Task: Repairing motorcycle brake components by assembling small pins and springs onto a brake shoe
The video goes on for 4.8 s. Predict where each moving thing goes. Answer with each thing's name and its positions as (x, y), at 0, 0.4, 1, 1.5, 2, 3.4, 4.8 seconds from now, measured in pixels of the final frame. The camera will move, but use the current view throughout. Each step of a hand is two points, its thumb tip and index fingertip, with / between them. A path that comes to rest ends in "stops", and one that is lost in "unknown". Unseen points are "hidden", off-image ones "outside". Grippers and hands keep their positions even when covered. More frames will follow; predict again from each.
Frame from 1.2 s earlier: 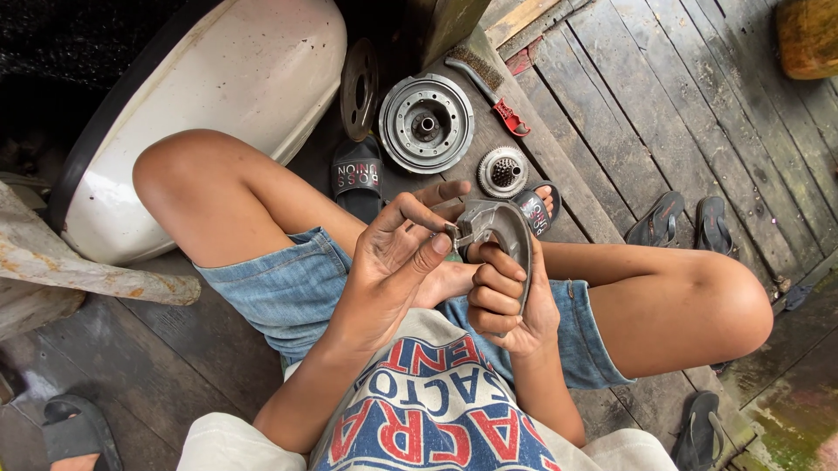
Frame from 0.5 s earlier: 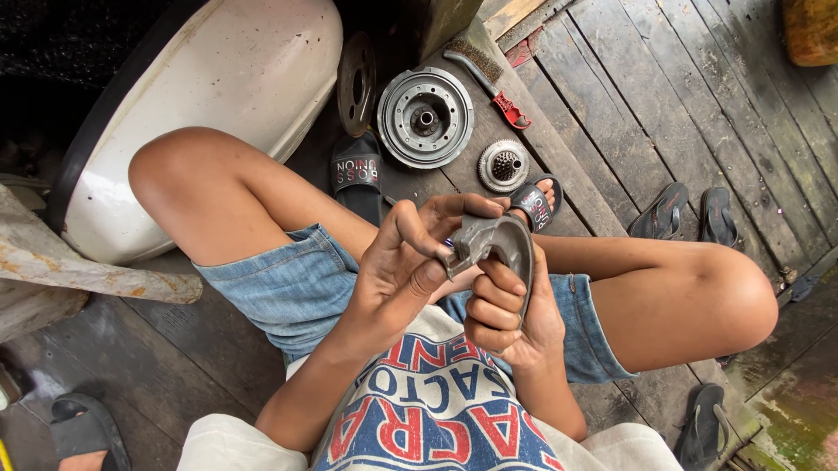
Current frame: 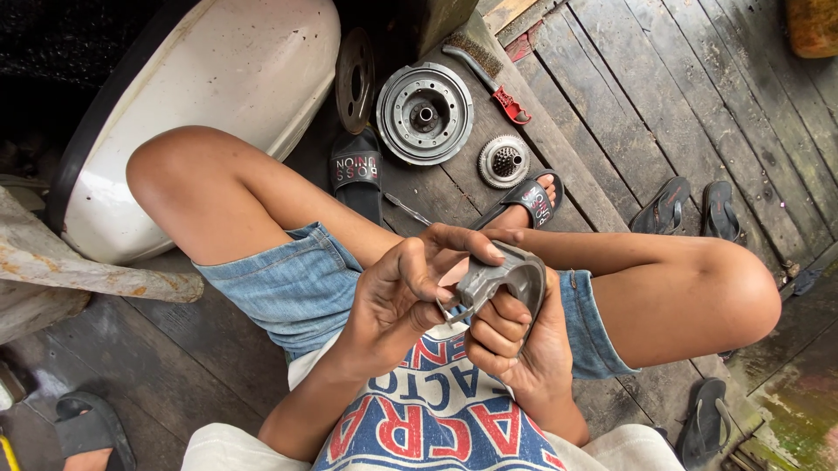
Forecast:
curved gray metal brake shoe: (505, 276) (508, 279) (501, 276) (502, 278) (510, 272) (502, 283) (462, 249)
left hand: (437, 307)/(431, 304) (454, 320)/(436, 317) (468, 292)/(495, 256) (447, 293)/(491, 268) (457, 297)/(454, 265) (441, 276)/(447, 262) (439, 251)/(420, 237)
right hand: (539, 264)/(528, 323) (541, 264)/(523, 324) (528, 257)/(525, 318) (531, 261)/(524, 326) (562, 267)/(536, 328) (573, 303)/(534, 342) (514, 250)/(469, 302)

